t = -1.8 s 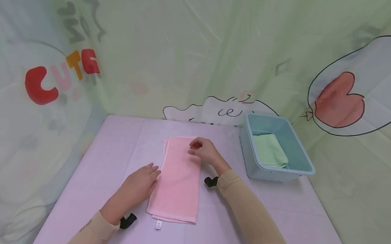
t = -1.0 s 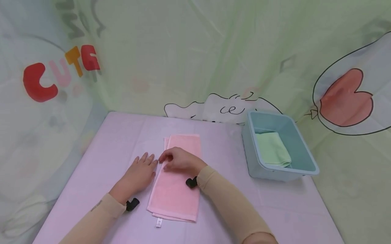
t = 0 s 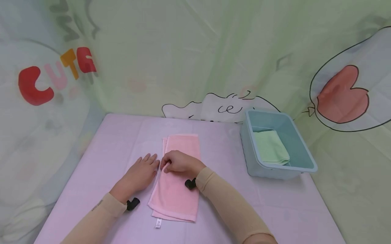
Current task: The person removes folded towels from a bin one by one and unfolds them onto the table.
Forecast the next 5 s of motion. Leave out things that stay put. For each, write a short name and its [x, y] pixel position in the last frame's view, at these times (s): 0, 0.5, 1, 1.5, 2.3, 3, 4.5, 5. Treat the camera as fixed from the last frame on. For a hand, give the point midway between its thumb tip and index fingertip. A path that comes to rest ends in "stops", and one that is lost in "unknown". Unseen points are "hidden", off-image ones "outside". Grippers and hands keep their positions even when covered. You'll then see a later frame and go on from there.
pink towel: [177, 176] [178, 176] [179, 176] [181, 176] [189, 177] [194, 178] [197, 178] [198, 178]
left hand: [167, 166] [174, 164] [182, 170] [184, 175] unknown
right hand: [173, 170] [176, 168] [185, 166] [199, 165] [225, 172] [244, 181] [255, 197] [251, 204]

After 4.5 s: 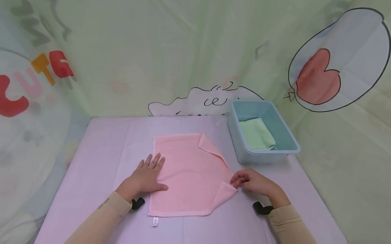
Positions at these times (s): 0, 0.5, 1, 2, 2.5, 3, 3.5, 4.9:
right hand: [246, 184] [243, 191] [218, 167] [206, 156] [213, 148] [217, 143] [209, 143] [212, 143]

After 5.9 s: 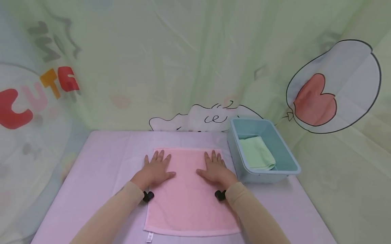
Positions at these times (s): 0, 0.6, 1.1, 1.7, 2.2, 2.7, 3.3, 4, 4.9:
left hand: [182, 163] [185, 186] [184, 198] [182, 206] unknown
right hand: [211, 161] [211, 181] [214, 196] unknown

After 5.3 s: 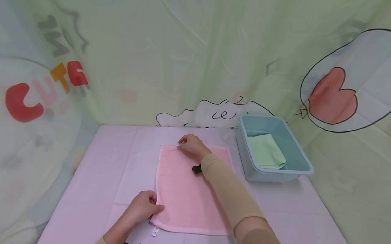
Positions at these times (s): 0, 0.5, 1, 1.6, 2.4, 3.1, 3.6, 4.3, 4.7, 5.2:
pink towel: [195, 187] [195, 187] [188, 187] [174, 184] [152, 180] [137, 178] [124, 181] [121, 183] stops
left hand: [170, 207] [169, 209] [159, 209] [141, 202] [116, 200] [96, 202] [78, 209] [68, 216] stops
right hand: [188, 146] [187, 145] [181, 143] [169, 140] [147, 137] [132, 136] [123, 138] [129, 142] [126, 141] [129, 141]

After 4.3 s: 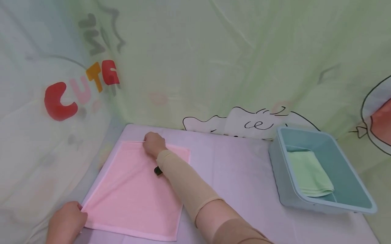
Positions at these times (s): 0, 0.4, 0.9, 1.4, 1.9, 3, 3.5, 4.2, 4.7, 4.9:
left hand: [92, 216] [89, 217] [91, 217] [99, 207] [135, 169] [146, 152] unknown
right hand: [154, 144] [151, 143] [154, 143] [163, 142] [159, 150] [173, 164] [173, 163] [178, 162] [188, 146] [195, 140]

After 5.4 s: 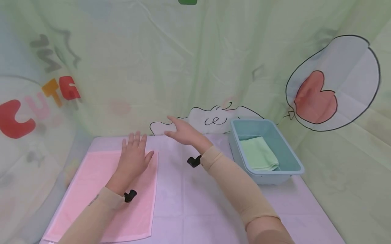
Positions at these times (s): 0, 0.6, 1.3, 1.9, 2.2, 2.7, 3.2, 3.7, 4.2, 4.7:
light blue plastic bin: [265, 152] [265, 152] [265, 152] [265, 152] [265, 152] [265, 152] [264, 152] [260, 158] [255, 165] [251, 172]
left hand: [158, 143] [182, 144] [203, 140] [219, 138] [225, 136] [240, 135] [254, 133] [257, 135] [258, 137] [255, 139]
right hand: [176, 124] [208, 130] [248, 155] [268, 171] [271, 173] [273, 176] [274, 178] [270, 186] [266, 197] [264, 207]

